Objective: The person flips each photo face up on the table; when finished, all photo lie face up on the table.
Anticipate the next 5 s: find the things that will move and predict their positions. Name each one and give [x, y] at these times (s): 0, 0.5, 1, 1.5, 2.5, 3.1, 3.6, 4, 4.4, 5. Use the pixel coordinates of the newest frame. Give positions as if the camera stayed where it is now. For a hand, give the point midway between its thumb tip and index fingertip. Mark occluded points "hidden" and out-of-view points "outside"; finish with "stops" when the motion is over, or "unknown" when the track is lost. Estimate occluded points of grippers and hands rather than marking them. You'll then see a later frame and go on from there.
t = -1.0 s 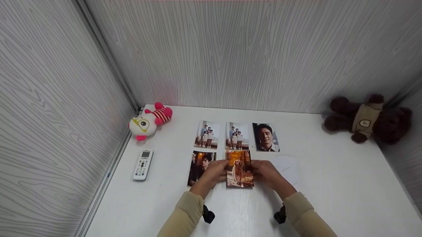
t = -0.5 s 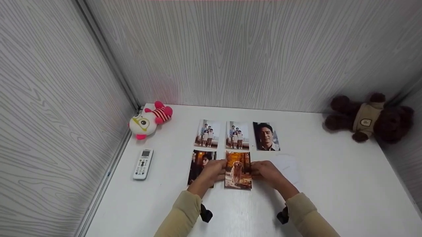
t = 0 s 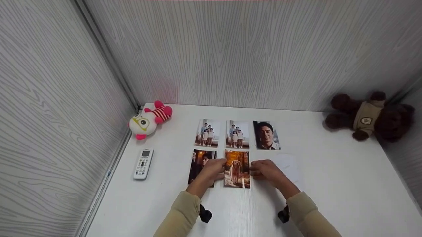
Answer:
close-up portrait photo of a man: [288, 170] [288, 170] [288, 170] [288, 170] [290, 172] [276, 163] [264, 158] [259, 158] [259, 154] [259, 146]
left hand: [223, 157] [234, 150] [259, 152] [270, 158] [273, 160] [259, 152] [249, 148] [244, 146] [240, 142] [243, 143]
right hand: [249, 161] [265, 152] [296, 150] [304, 156] [298, 160] [282, 149] [271, 146] [266, 145] [265, 142] [265, 141]

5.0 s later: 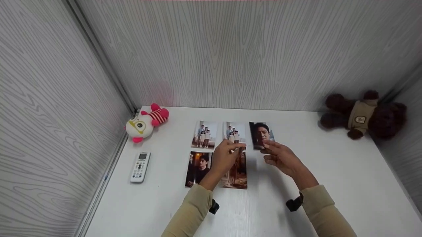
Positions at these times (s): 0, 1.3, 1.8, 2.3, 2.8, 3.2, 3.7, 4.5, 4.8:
close-up portrait photo of a man: [254, 146] [255, 156] [257, 149] [255, 148] [254, 151] [254, 153] [254, 145] [257, 157] [259, 158]
left hand: [239, 144] [242, 147] [243, 147] [242, 148] [235, 148] [238, 146] [244, 146] [247, 152] [248, 149]
right hand: [261, 141] [257, 146] [262, 139] [262, 139] [266, 138] [264, 142] [265, 139] [263, 148] [266, 149]

